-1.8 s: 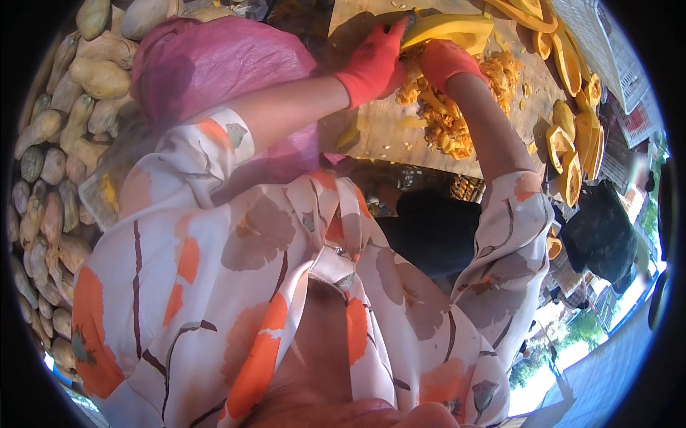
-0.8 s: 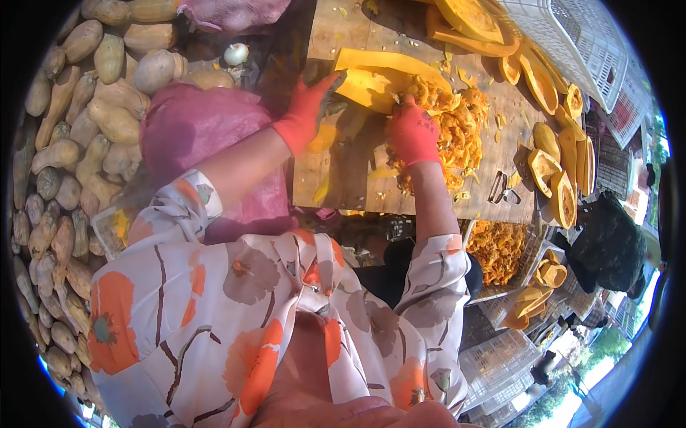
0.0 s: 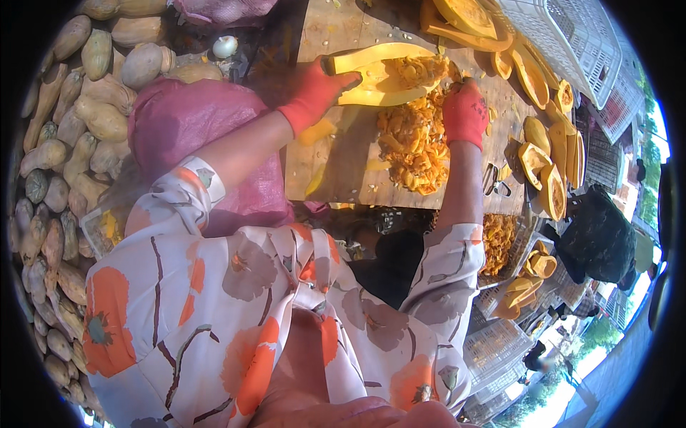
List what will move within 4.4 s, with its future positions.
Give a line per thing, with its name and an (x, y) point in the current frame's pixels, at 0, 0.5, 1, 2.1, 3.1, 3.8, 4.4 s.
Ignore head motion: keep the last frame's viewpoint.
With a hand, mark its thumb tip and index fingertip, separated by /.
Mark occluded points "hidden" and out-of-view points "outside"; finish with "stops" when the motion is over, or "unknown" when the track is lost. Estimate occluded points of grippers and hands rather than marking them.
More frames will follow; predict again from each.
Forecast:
long peeled squash half: (388, 74) (386, 76) (382, 76) (390, 67) (390, 70) (398, 73) (405, 83)
left hand: (358, 76)/(347, 65) (358, 82)/(343, 63) (360, 82)/(346, 65) (362, 76)/(346, 62) (362, 79)/(344, 49) (369, 74)/(354, 46) (382, 82)/(369, 54)
right hand: (457, 85)/(460, 88) (445, 97)/(447, 99) (425, 79)/(426, 82) (394, 79)/(398, 87) (443, 74)/(447, 72) (406, 97)/(411, 97) (451, 82)/(455, 84)

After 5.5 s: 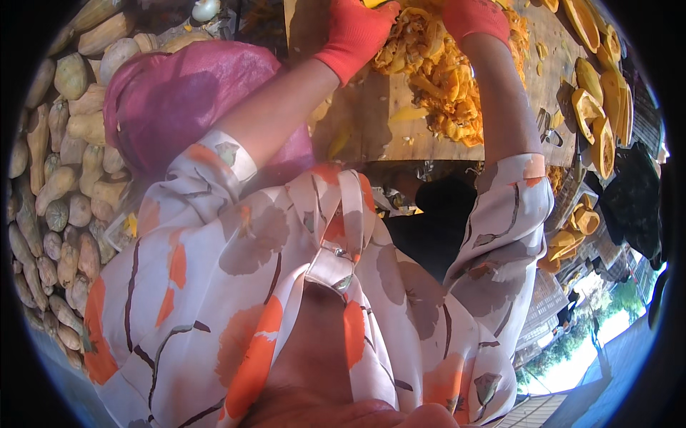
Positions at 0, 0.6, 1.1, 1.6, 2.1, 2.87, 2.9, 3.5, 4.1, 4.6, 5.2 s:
long peeled squash half: (413, 4) outside (437, 9) (429, 13) (452, 23) (432, 15) (434, 20) (615, 86) (631, 106) hidden hidden
right hand: outside/(462, 4) (443, 1)/(450, 9) outside/(473, 6) outside outside outside outside (494, 6)/outside (492, 22)/(493, 16) (503, 5)/outside outside

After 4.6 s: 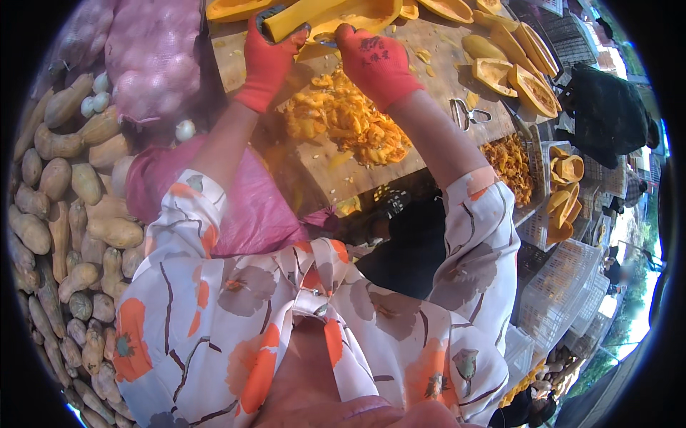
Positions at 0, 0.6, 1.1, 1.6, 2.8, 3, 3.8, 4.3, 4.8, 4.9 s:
long peeled squash half: (334, 15) (324, 22) (342, 20) outside (417, 10) stops
oval peeled squash half: (483, 49) (483, 49) (483, 49) (483, 49) (483, 49) (483, 49) (486, 55) (485, 60) (445, 41) (438, 42)
short squash half with a flat-cut end: (494, 75) (494, 75) (494, 75) (494, 75) (473, 55) (518, 69) stops
metal scooping spoon: (327, 44) hidden hidden hidden hidden hidden hidden hidden hidden (398, 120)
left hand: (304, 31)/(282, 15) (295, 42)/(271, 19) (302, 33)/(282, 17) outside (420, 34)/(417, 29) (491, 83)/(492, 72) (499, 63)/(496, 50) (492, 71)/(483, 43) (442, 56)/(428, 27) (433, 54)/(420, 26)
right hand: (350, 48)/(351, 42) (369, 27)/(370, 24) (336, 122)/(336, 119) (320, 153)/(315, 147) (368, 165)/(363, 159) (362, 154)/(353, 146) (333, 156)/(325, 152) (305, 160)/(301, 158) (387, 143)/(384, 138) (410, 126)/(405, 128)

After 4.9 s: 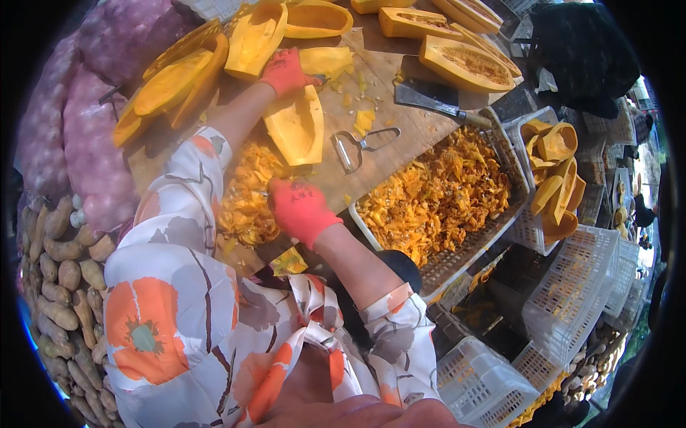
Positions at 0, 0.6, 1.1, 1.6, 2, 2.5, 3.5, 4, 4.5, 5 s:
oval peeled squash half: (319, 62) (312, 71) (319, 74) (302, 70) (302, 70) (317, 78) (320, 123) (319, 136) (329, 166) (332, 163)
short squash half with a flat-cut end: (296, 126) (296, 126) (296, 126) (296, 145) (269, 98) (264, 51) stops
metal scooping spoon: (265, 195) (355, 146) (323, 132) (326, 135) (342, 120) (325, 128) (349, 129) (338, 139) (352, 180) (330, 171)
left hand: (319, 80)/(297, 53) (326, 133)/(333, 118) (332, 79)/(334, 53) (316, 113)/(320, 110) (257, 82)/(260, 62) (335, 59)/(334, 32) (321, 93)/(313, 91) (318, 105)/(313, 110) (334, 140)/(319, 128) (322, 172)/(314, 133)
right hand: (276, 197)/(279, 197) (365, 153)/(367, 151) (321, 144)/(330, 145) (324, 143)/(328, 145) (341, 133)/(336, 135) (329, 142)/(323, 141) (339, 129)/(333, 131) (340, 148)/(345, 148) (350, 187)/(357, 188) (351, 156)/(341, 155)

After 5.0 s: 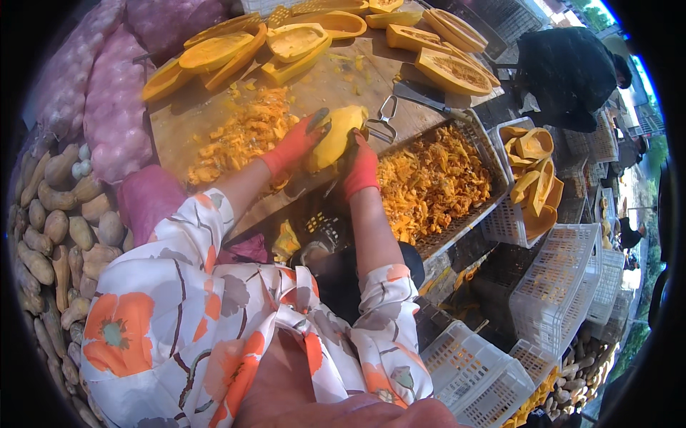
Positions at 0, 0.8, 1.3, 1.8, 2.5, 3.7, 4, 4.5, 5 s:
oval peeled squash half: (337, 136) (221, 122) (211, 134) (215, 123) (222, 114) (227, 111) (228, 109) (226, 112) (217, 114)
metal scooping spoon: (334, 143) (302, 119) (242, 99) hidden hidden hidden hidden hidden (249, 89)
left hand: (330, 135)/(325, 110) (202, 137)/(202, 127) (200, 153)/(192, 142) (203, 141)/(197, 130) (211, 137)/(202, 124) (216, 132)/(206, 118) (215, 132)/(208, 120) (212, 135)/(204, 119) (205, 138)/(194, 119)
right hand: (353, 131)/(344, 132) (300, 125)/(302, 130) (243, 111)/(252, 110) (226, 141)/(231, 138) (229, 129)/(235, 125) (227, 129)/(237, 123) (221, 120)/(230, 117) (232, 127)/(236, 123) (246, 107)/(250, 104)

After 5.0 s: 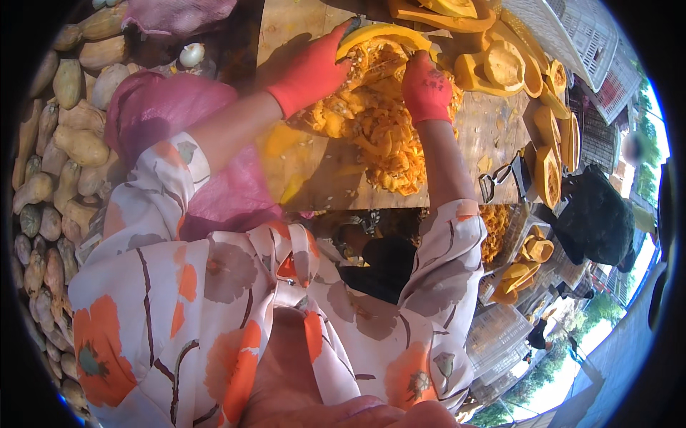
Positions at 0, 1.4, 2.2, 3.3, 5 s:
oval peeled squash half: (384, 50) (387, 55) (385, 45) (362, 59) (393, 53)
metal scooping spoon: (432, 56) (371, 66) (395, 59) (385, 83) (390, 72)
left hand: (347, 63)/(346, 26) (353, 69)/(348, 31) (354, 56)/(346, 27) (347, 78)/(339, 62) (356, 67)/(358, 29)
right hand: (414, 68)/(417, 68) (377, 81)/(383, 79) (399, 72)/(406, 73) (382, 90)/(380, 102) (393, 79)/(401, 76)

